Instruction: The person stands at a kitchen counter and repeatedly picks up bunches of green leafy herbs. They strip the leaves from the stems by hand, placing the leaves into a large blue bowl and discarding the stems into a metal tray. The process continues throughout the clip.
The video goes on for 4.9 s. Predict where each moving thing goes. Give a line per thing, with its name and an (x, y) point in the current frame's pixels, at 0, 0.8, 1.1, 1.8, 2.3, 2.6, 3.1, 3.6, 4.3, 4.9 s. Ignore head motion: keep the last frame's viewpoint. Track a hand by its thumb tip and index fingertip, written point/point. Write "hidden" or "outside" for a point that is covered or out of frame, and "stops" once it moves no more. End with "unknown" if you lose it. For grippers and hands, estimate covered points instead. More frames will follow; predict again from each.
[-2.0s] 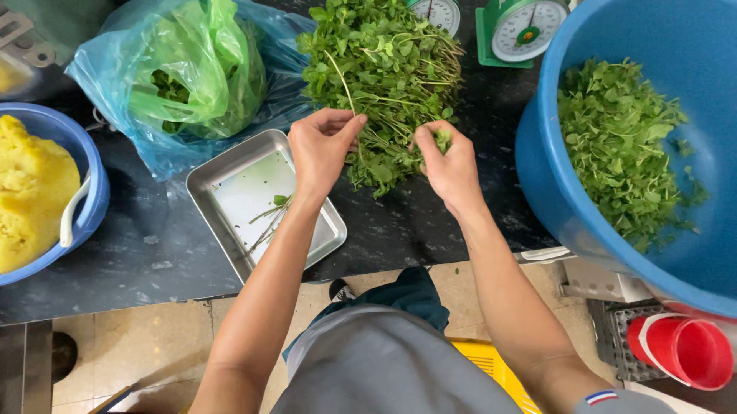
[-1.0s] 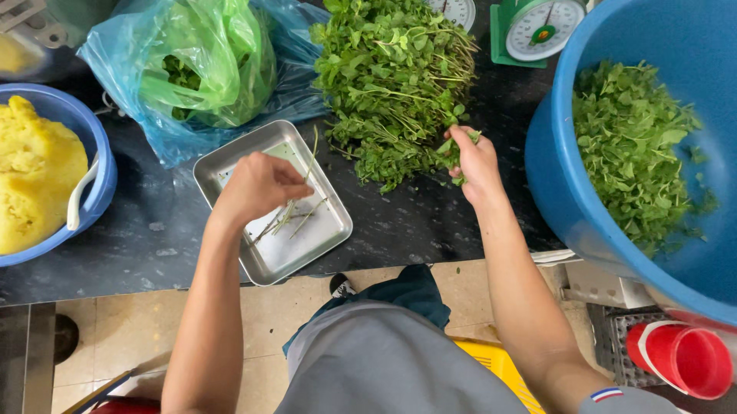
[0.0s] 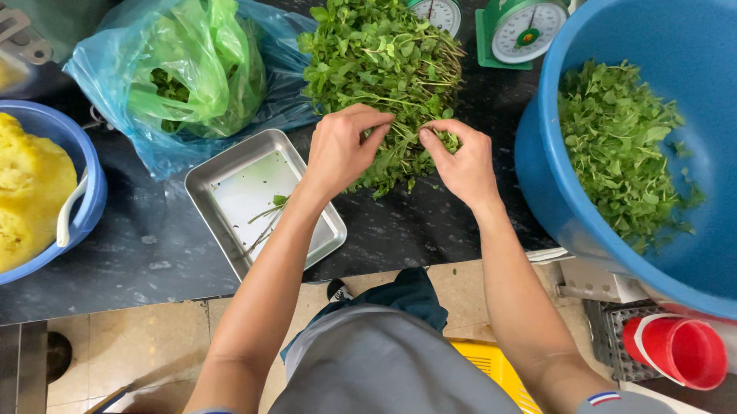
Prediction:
leafy herb sprig: (401, 135) (384, 171) (388, 176) (381, 177) (383, 178) (386, 176) (379, 167) (383, 168) (372, 153) (306, 188)
handful of herb leaves: (447, 140) (421, 149) (418, 151) (409, 163) (406, 162) (411, 158) (411, 156) (414, 151) (404, 167) (443, 156)
left hand: (388, 129)/(392, 116) (391, 142)/(392, 135) (391, 136)/(389, 134) (375, 117)/(368, 129) (384, 138)/(381, 143) (389, 143)/(382, 145) (378, 140)/(369, 136) (384, 135)/(379, 135) (361, 117)/(354, 123) (321, 163)/(311, 166)
right hand: (424, 133)/(425, 127) (397, 149)/(398, 145) (396, 151)/(396, 150) (387, 165)/(384, 161) (385, 165)/(385, 160) (392, 154)/(386, 156) (389, 155)/(387, 149) (397, 148)/(387, 151) (380, 167)/(375, 165) (434, 134)/(429, 140)

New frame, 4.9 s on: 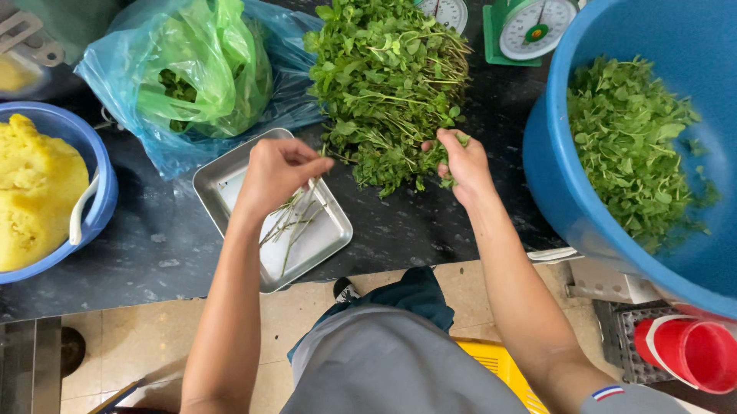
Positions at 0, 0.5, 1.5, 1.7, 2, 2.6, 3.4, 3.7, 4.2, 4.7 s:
leafy herb sprig: hidden (382, 144) (620, 330) (606, 320) (439, 219) (385, 174) (383, 188) (391, 193) (383, 193) (386, 198)
handful of herb leaves: (449, 155) (424, 162) (463, 180) (472, 185) (488, 192) (437, 148) (449, 144) (423, 156) (426, 156) (441, 148)
left hand: (327, 163)/(316, 166) (335, 178)/(324, 171) (691, 302)/(688, 292) (644, 282)/(639, 270) (453, 169)/(452, 160) (380, 121)/(379, 115) (372, 127)/(367, 126) (384, 137)/(381, 133) (379, 128)/(376, 126) (373, 127)/(376, 123)
right hand: (440, 133)/(435, 139) (408, 162)/(413, 159) unknown

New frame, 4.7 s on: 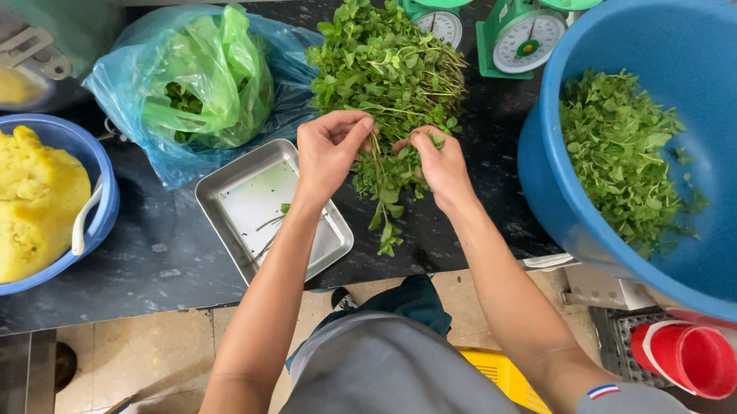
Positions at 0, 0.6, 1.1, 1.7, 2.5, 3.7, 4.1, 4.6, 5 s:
leafy herb sprig: (381, 190) (375, 187) (373, 181) (380, 172) (374, 164) (372, 138) (378, 136) (366, 128) (361, 137)
handful of herb leaves: (433, 144) (408, 159) (432, 148) (406, 168) (404, 168) (415, 159) (407, 167) (418, 158) (412, 155)
left hand: (369, 122)/(372, 119) (373, 127)/(375, 122) (371, 126)/(366, 123) (378, 136)/(377, 129) (381, 140)/(375, 135) (379, 144)/(376, 137) stops
right hand: (412, 138)/(405, 141) (386, 161)/(384, 155) (409, 147)/(401, 150) (386, 170)/(384, 167) (380, 167)/(380, 159) (395, 156)/(389, 158) (386, 164)/(386, 157) (391, 155)/(387, 157) (393, 152)/(387, 155)

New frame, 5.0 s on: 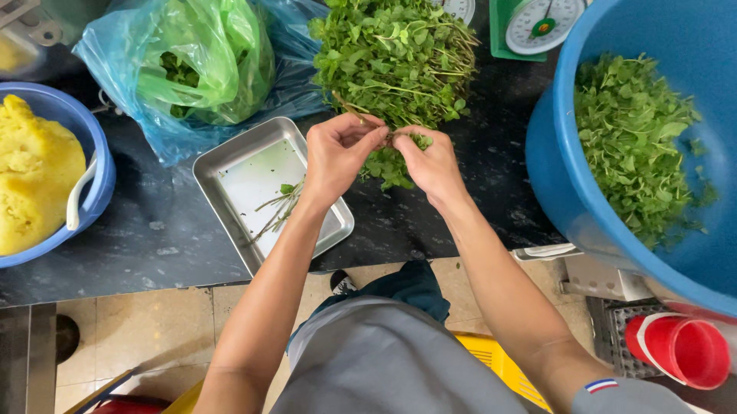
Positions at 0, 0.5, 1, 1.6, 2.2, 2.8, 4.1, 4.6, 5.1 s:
leafy herb sprig: (366, 122) (298, 191) hidden hidden hidden hidden hidden hidden hidden
short leafy herb sprig: hidden hidden (416, 161) (426, 133) (421, 136) (404, 162) (412, 165) (402, 172) (410, 176)
handful of herb leaves: (419, 141) (453, 138) (486, 158) hidden hidden hidden hidden hidden hidden
left hand: (381, 129)/(381, 124) (295, 211)/(287, 201) (405, 154)/(402, 154) (408, 140)/(406, 134) (404, 161)/(401, 150) (380, 153)/(380, 144) (404, 133)/(403, 133) (391, 117)/(388, 126) (404, 138)/(404, 139)
right hand: (399, 138)/(393, 141) (468, 110)/(457, 113) (507, 119)/(499, 127) (585, 100)/(590, 86) (437, 124)/(432, 121) (426, 158)/(421, 148) (418, 137)/(415, 133) (409, 156)/(406, 150) (413, 152)/(410, 152)

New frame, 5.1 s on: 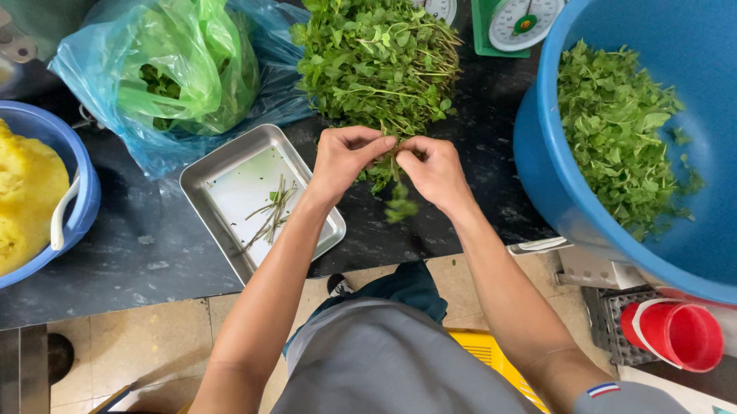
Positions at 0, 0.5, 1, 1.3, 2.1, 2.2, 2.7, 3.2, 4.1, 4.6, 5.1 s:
short leafy herb sprig: (396, 178) (386, 168) (381, 152) (378, 149) (285, 220) hidden hidden hidden hidden hidden hidden
long thin herb sprig: hidden hidden hidden hidden hidden hidden (383, 116) (380, 153) (381, 152) (373, 148) (385, 141)
small handful of herb leaves: (417, 155) (411, 162) (413, 162) (407, 166) (422, 153) (422, 156) (450, 134) (445, 137) (411, 151) (406, 163) (416, 155)
left hand: (389, 139)/(389, 140) (387, 138)/(384, 143) (377, 124)/(375, 130) (375, 120)/(374, 125) (314, 189)/(307, 175) (330, 180)/(321, 167) (381, 125)/(380, 114) (381, 118)/(379, 113) (384, 123)/(378, 124) (375, 114)/(367, 115) (386, 135)/(384, 126)
right hand: (400, 152)/(397, 153) (394, 159)/(394, 152) (400, 156)/(392, 156) (398, 157)/(392, 159) (412, 151)/(412, 144) (409, 154)/(411, 148) (424, 132)/(431, 126) (413, 127)/(406, 127) (389, 150)/(389, 145) (387, 161)/(383, 155) (396, 151)/(391, 151)

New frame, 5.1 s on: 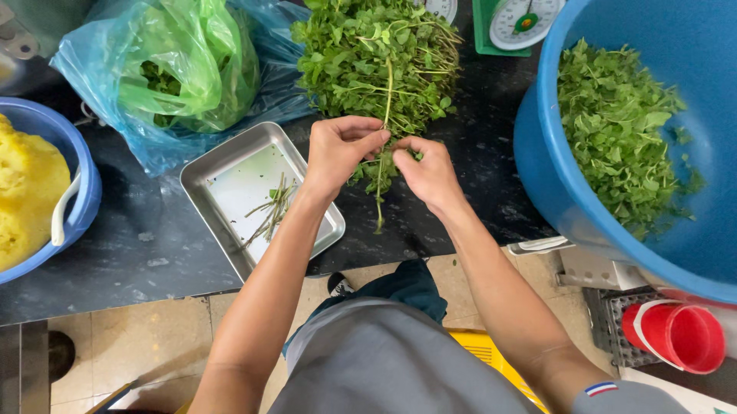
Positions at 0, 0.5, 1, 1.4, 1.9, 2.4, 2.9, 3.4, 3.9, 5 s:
long thin herb sprig: (383, 140) (379, 135) (377, 133) (375, 124) (369, 121) (369, 126) (306, 127) (273, 222) hidden hidden
leafy herb sprig: hidden hidden hidden hidden hidden hidden hidden (399, 157) (385, 129) (379, 158)
small handful of herb leaves: (415, 154) (405, 157) (407, 155) (420, 147) (408, 160) (406, 168) (406, 156) (439, 154) (452, 130) (415, 158)
left hand: (385, 134)/(383, 125) (379, 130)/(376, 121) (378, 127)/(373, 112) (375, 121)/(370, 106) (369, 118)/(364, 106) (369, 128)/(363, 123) (339, 138)/(335, 131) (270, 222)/(262, 208) (353, 141)/(352, 127) (383, 135)/(377, 126)
right hand: (394, 150)/(390, 150) (384, 154)/(384, 147) (385, 151)/(381, 149) (402, 143)/(397, 141) (384, 160)/(379, 160) (402, 132)/(393, 142) (411, 126)/(402, 129) (424, 154)/(428, 149) (427, 126)/(429, 122) (397, 148)/(388, 148)

